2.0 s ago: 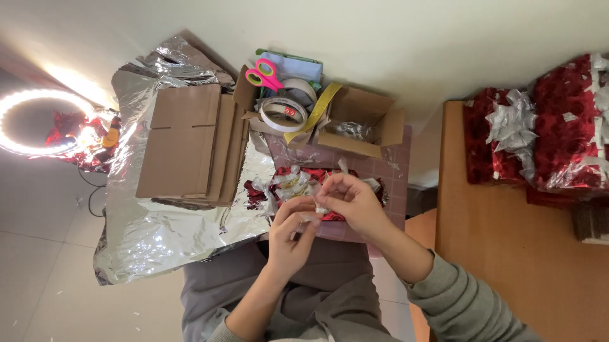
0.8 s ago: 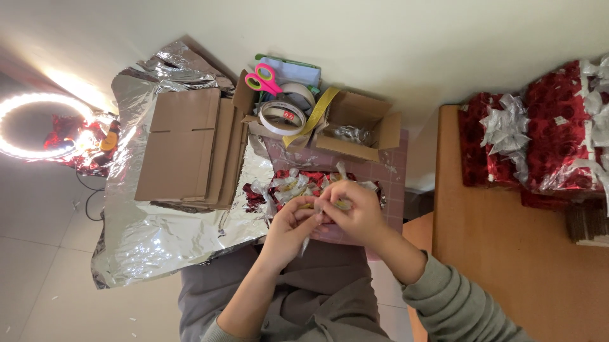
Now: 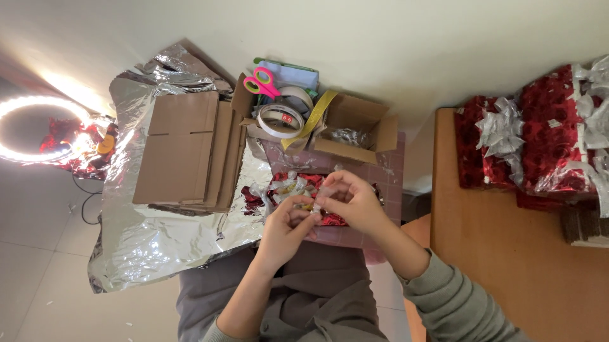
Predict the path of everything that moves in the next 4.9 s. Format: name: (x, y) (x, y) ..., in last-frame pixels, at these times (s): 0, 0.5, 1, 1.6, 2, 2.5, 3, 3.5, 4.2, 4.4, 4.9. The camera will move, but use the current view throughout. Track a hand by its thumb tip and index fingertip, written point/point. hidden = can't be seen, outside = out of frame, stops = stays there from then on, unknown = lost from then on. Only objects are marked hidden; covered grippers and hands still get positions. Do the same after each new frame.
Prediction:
silver ribbon strip: (317, 206) (317, 203) (317, 203) (320, 207) (322, 197) (315, 209) (316, 212) (316, 219) (308, 225) (307, 223) (320, 226)
left hand: (314, 218)/(312, 203) (310, 217)/(306, 206) (313, 219)/(310, 202) (311, 220)/(314, 219) (309, 217)/(314, 216) (304, 219)/(307, 218) (309, 230)/(310, 229) (313, 230)/(318, 229) (291, 219)/(296, 219) (276, 219)/(280, 222) (291, 217)/(295, 217)
right hand: (320, 203)/(326, 185) (317, 216)/(315, 199) (322, 206)/(322, 192) (326, 191)/(324, 186) (335, 175)/(335, 173) (315, 202)/(316, 186) (319, 199)/(321, 189) (311, 211)/(313, 198) (325, 237)/(314, 226) (329, 231)/(325, 230) (335, 231)/(334, 232)

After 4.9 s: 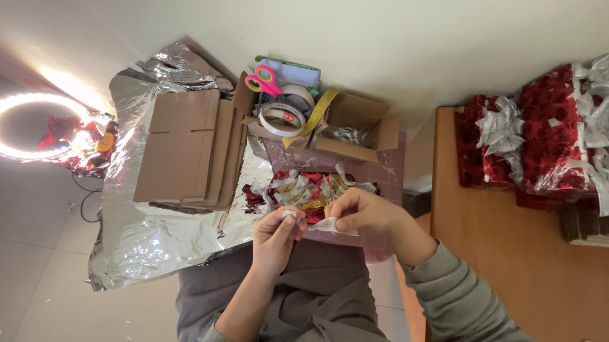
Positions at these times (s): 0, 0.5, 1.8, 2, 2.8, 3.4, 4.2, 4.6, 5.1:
silver ribbon strip: (320, 225) (304, 209) (306, 206) (312, 213) (312, 216) (307, 214) (306, 213) (307, 217) (307, 209)
left hand: (290, 216)/(295, 216) (291, 214)/(297, 205) (285, 210)/(284, 202) (290, 211)/(291, 208) (301, 221)/(289, 238) (299, 226)/(300, 225) (298, 227)/(300, 228) (304, 230)/(303, 227) (304, 230)/(299, 231)
right hand: (334, 230)/(333, 231) (317, 208)/(309, 200) (332, 191)/(334, 215) (327, 180)/(337, 212) (323, 210)/(316, 205) (317, 209)/(314, 206) (324, 201)/(321, 199) (316, 202)/(314, 201) (316, 206)/(317, 208)

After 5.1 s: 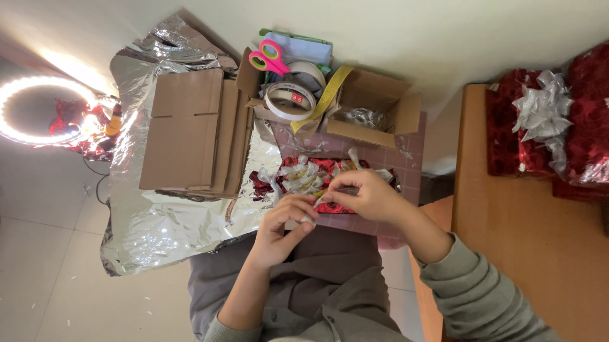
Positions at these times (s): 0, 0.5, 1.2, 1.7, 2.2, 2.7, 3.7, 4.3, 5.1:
silver ribbon strip: (319, 201) (326, 199) (327, 193) (325, 196) (326, 198) (327, 202) (316, 197) (316, 188) (317, 185)
left hand: (315, 224)/(310, 226) (314, 208)/(307, 210) (317, 201)/(316, 200) (318, 200)/(318, 193) (321, 204)/(322, 200) (320, 203)/(321, 201) (315, 201)/(314, 199) (318, 203)/(319, 199) (320, 197)/(319, 201)
right hand: (328, 198)/(329, 200) (353, 193)/(351, 193) (350, 198)/(352, 198) (342, 200)/(339, 197) (340, 197)/(334, 194) (334, 207)/(330, 200) (326, 208)/(321, 202) (325, 203)/(325, 199) (326, 200)/(345, 196)

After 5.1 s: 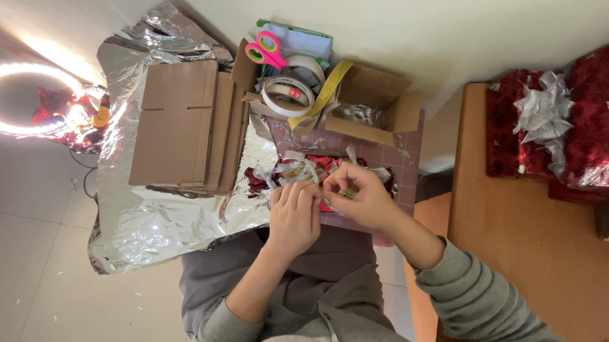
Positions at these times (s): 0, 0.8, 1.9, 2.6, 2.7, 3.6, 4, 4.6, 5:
silver ribbon strip: (316, 181) (313, 178) (317, 181) (320, 186) (321, 188) (320, 191) (315, 187) (330, 169) (325, 197)
left hand: (320, 193)/(319, 197) (315, 197)/(314, 202) (318, 203)/(317, 210) (311, 208)/(313, 212) (314, 207)/(314, 213) (313, 200)/(314, 195) (309, 195)/(311, 191) (321, 191)/(325, 184) (316, 186)/(321, 182)
right hand: (325, 195)/(344, 192) (323, 198)/(319, 197) (326, 198)/(322, 200) (322, 205)/(319, 203) (320, 207)/(317, 205) (330, 196)/(326, 191) (322, 197)/(318, 190) (333, 184)/(330, 172) (333, 182)/(330, 172)

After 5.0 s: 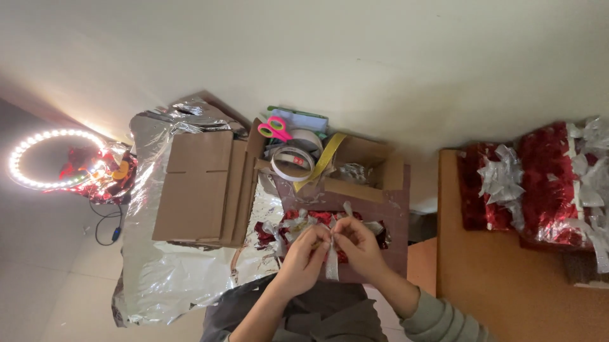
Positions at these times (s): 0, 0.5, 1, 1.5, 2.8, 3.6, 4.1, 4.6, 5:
silver ribbon strip: (331, 255) (319, 239) (312, 258) (330, 257) (335, 249) (329, 260) (334, 245) (341, 241) (323, 219)
left hand: (324, 247)/(328, 245) (307, 241)/(313, 237) (301, 256)/(307, 252) (309, 276)/(315, 274) (321, 262)/(326, 260) (311, 260)/(307, 278) (324, 260)/(314, 280) (321, 273)/(320, 286) (297, 255)/(303, 250)
right hand: (337, 240)/(335, 232) (340, 232)/(338, 228) (318, 256)/(322, 248) (363, 244)/(369, 241) (353, 236)/(368, 226) (311, 259)/(316, 241) (338, 231)/(339, 238) (357, 221)/(355, 216) (335, 209)/(329, 212)

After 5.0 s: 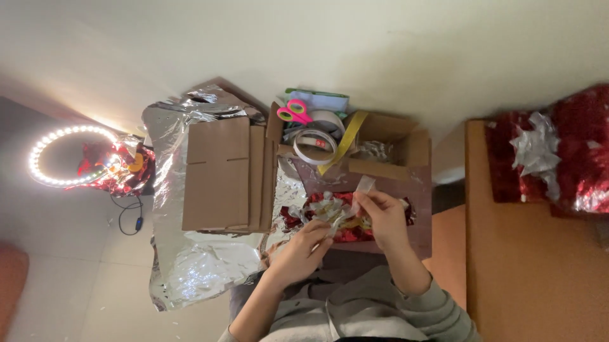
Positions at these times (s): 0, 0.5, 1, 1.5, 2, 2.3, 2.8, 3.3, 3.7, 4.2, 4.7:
silver ribbon strip: (350, 207) (304, 177) (273, 197) (293, 173) (327, 191) (334, 193) (341, 192) (328, 186) (339, 193) (342, 200) (347, 213)
pink and green scissors: (298, 114) (298, 114) (297, 120) (365, 185) (364, 232) (357, 241) (354, 242) (373, 249) (366, 250) (364, 252) (362, 260)
left hand: (327, 243)/(333, 238) (291, 204)/(296, 204) (285, 201)/(282, 196) (288, 206)/(289, 189) (315, 223)/(318, 200) (318, 229)/(324, 205) (328, 226)/(332, 203) (313, 221)/(318, 193) (317, 229)/(323, 202) (320, 230)/(326, 208) (323, 235)/(330, 219)
right hand: (361, 196)/(355, 199) (325, 168)/(324, 149) (290, 116)/(290, 97) (400, 183)/(400, 193) (379, 258)/(383, 235) (378, 252)/(381, 241) (352, 262)/(350, 221) (387, 284)/(356, 235) (374, 278)/(349, 247) (367, 282)/(345, 250) (367, 294)/(342, 255)

